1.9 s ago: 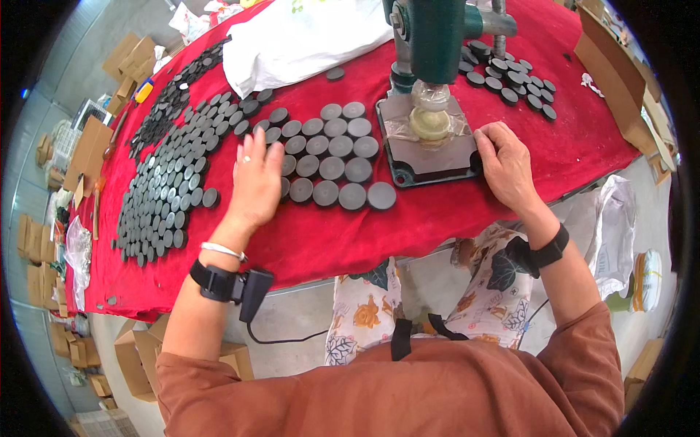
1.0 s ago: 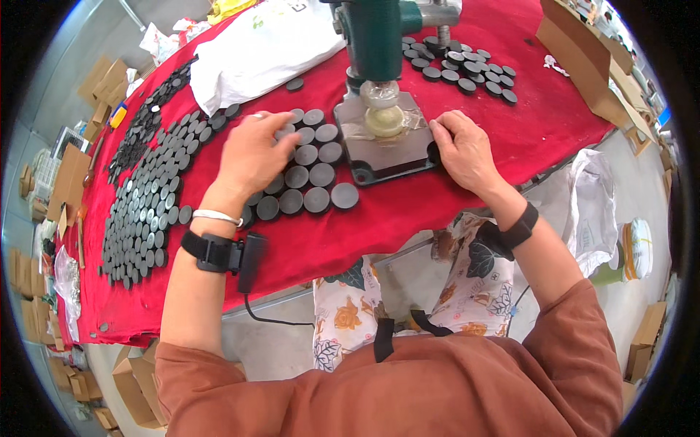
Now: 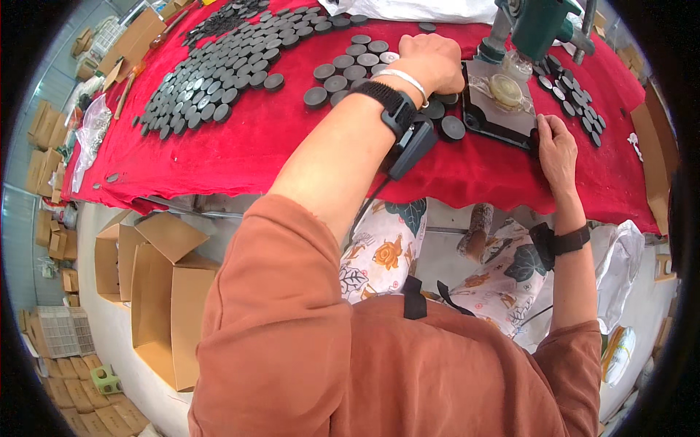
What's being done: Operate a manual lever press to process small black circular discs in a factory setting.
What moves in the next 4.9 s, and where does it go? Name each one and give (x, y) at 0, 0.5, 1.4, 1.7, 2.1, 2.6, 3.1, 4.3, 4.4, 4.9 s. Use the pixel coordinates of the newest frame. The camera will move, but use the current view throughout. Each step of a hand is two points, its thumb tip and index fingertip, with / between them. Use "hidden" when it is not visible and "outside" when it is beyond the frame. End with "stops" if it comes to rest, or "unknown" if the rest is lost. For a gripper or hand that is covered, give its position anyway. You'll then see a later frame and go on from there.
metal press lever with red ball knob: (588, 15) (588, 15) (588, 15) outside (602, 36) (632, 112) (632, 99) (598, 47) (586, 72) (578, 75)
small black disc: (467, 73) (487, 69) (499, 85) (502, 84) (509, 82) (526, 88) (526, 88) hidden hidden hidden
left hand: (443, 75)/(438, 65) (492, 82)/(479, 61) (506, 102)/(493, 83) (507, 101)/(494, 80) (510, 97)/(500, 79) (476, 77)/(475, 55) (437, 147)/(443, 117) (502, 80)/(496, 55) (485, 88)/(485, 57) (459, 101)/(458, 81)

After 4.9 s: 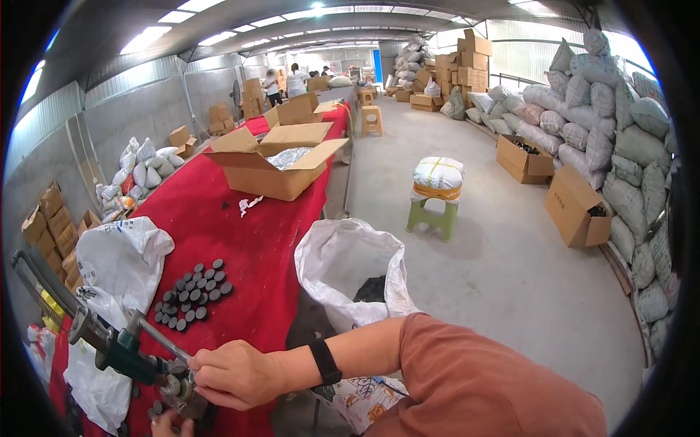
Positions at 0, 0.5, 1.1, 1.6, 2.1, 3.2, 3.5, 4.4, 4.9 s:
metal press lever with red ball knob: (164, 340) (126, 317) hidden hidden hidden hidden (132, 315) (140, 344) (136, 329)
small black disc: hidden hidden hidden hidden hidden hidden hidden (181, 423) (170, 400)
left hand: (191, 420)/(177, 410) outside outside outside (207, 436)/(191, 427) (180, 387)/(152, 377) (180, 387)/(152, 378) (186, 426)/(169, 417) (178, 403)/(149, 388)
right hand: (204, 389)/(207, 381) (136, 349)/(138, 338) (95, 310)/(91, 290) stops

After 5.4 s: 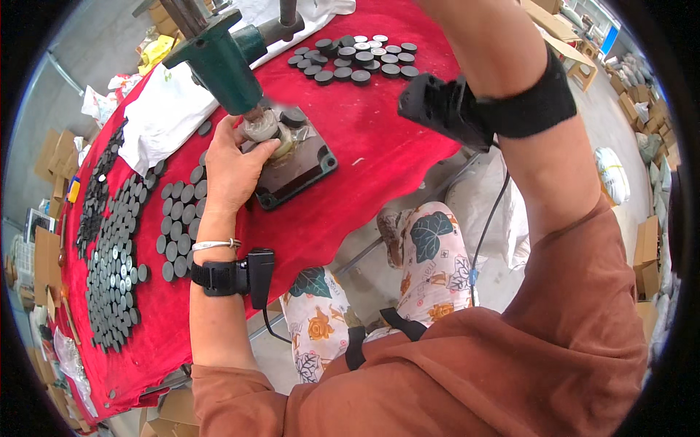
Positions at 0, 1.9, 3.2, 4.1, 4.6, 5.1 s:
metal press lever with red ball knob: (288, 9) (290, 15) hidden (346, 75) (312, 30) (289, 13)
small black disc: (254, 145) (282, 113) hidden hidden hidden hidden
small black disc: hidden (257, 146) (272, 136) hidden hidden hidden
small black disc: hidden hidden (254, 156) (267, 143) stops
small black disc: hidden hidden hidden (208, 156) (205, 159) (262, 146)
left hand: (274, 141)/(245, 111) (276, 142)/(241, 115) (259, 158)/(238, 129) (206, 158)/(194, 146) (204, 165)/(204, 147) (269, 151)/(244, 121)

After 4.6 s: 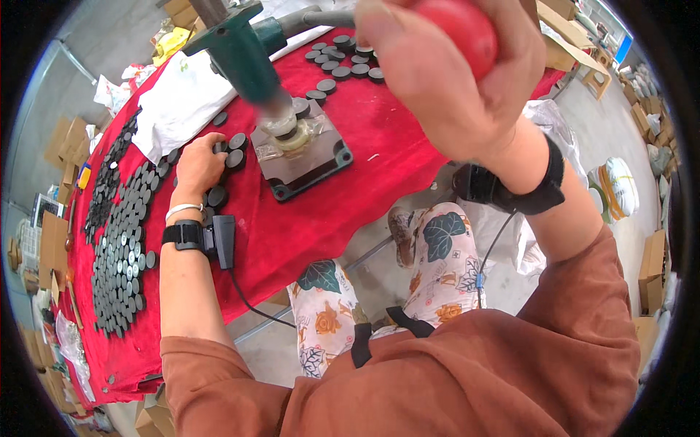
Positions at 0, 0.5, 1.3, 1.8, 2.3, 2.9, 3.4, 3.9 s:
metal press lever with red ball knob: (348, 20) (315, 5) (366, 65) (335, 29) (311, 5) (366, 64) (333, 24) outside
small black disc: (220, 149) (280, 136) (287, 132) (287, 132) (287, 132) hidden hidden hidden
small black disc: (234, 160) (234, 160) (234, 160) (236, 152) (275, 134) (286, 131) (286, 131) hidden
small black disc: (237, 141) (237, 141) (237, 141) (237, 141) (237, 141) (237, 141) (235, 148) (281, 134)
left hand: (219, 155)/(220, 137) (287, 142)/(262, 112) (228, 157)/(213, 141) (246, 157)/(229, 132) (293, 133)/(256, 103) (241, 147)/(220, 126) (245, 152)/(228, 133) (295, 135)/(266, 109)

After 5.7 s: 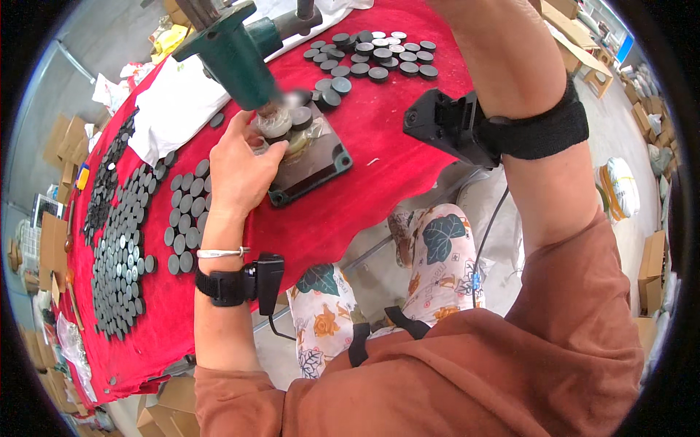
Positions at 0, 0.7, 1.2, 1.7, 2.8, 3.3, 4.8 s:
metal press lever with red ball knob: (305, 7) (365, 51) (343, 4) outside outside outside outside
small black disc: (273, 138) (294, 132) (294, 132) (294, 132) hidden hidden hidden
small black disc: hidden (219, 200) (237, 180) (283, 141) (292, 132) (292, 132) hidden
small black disc: hidden (220, 178) (220, 178) (220, 178) (236, 167) (282, 140) (291, 132)
small black disc: hidden hidden hidden (211, 242) (211, 242) (211, 242) (268, 145)
left hand: (281, 144)/(255, 111) (226, 198)/(206, 197) (246, 185)/(224, 156) (302, 135)/(263, 104) (242, 168)/(223, 155) (295, 135)/(272, 112) (277, 155)/(263, 133)

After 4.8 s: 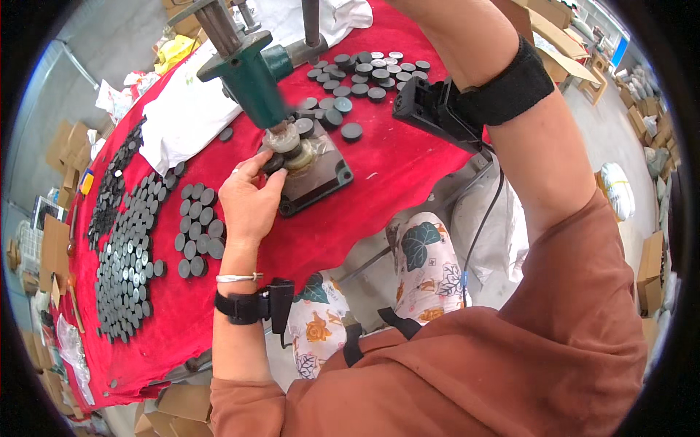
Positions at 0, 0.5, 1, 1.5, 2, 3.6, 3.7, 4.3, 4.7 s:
metal press lever with red ball knob: (311, 19) (330, 43) (358, 75) (318, 24) (345, 55) (330, 34) (330, 43) (331, 53) (312, 31)
small black disc: (272, 164) (285, 155) (292, 157) hidden hidden hidden hidden hidden hidden
small black disc: (217, 249) (217, 249) (215, 252) (284, 168) (281, 158) (313, 134) (313, 134) hidden hidden
small black disc: hidden (217, 228) (217, 228) (217, 228) (217, 228) (281, 156) (282, 157) (289, 152) (289, 152)
small black disc: hidden hidden hidden hidden hidden (225, 201) (225, 201) (209, 216) (239, 187)
left hand: (279, 171)/(266, 151) (294, 159)/(255, 132) (225, 251)/(206, 242) (288, 173)/(258, 149) (292, 156)/(253, 131) (294, 153)/(266, 127) (293, 153)/(264, 127) (217, 214)/(204, 213) (245, 189)/(222, 170)

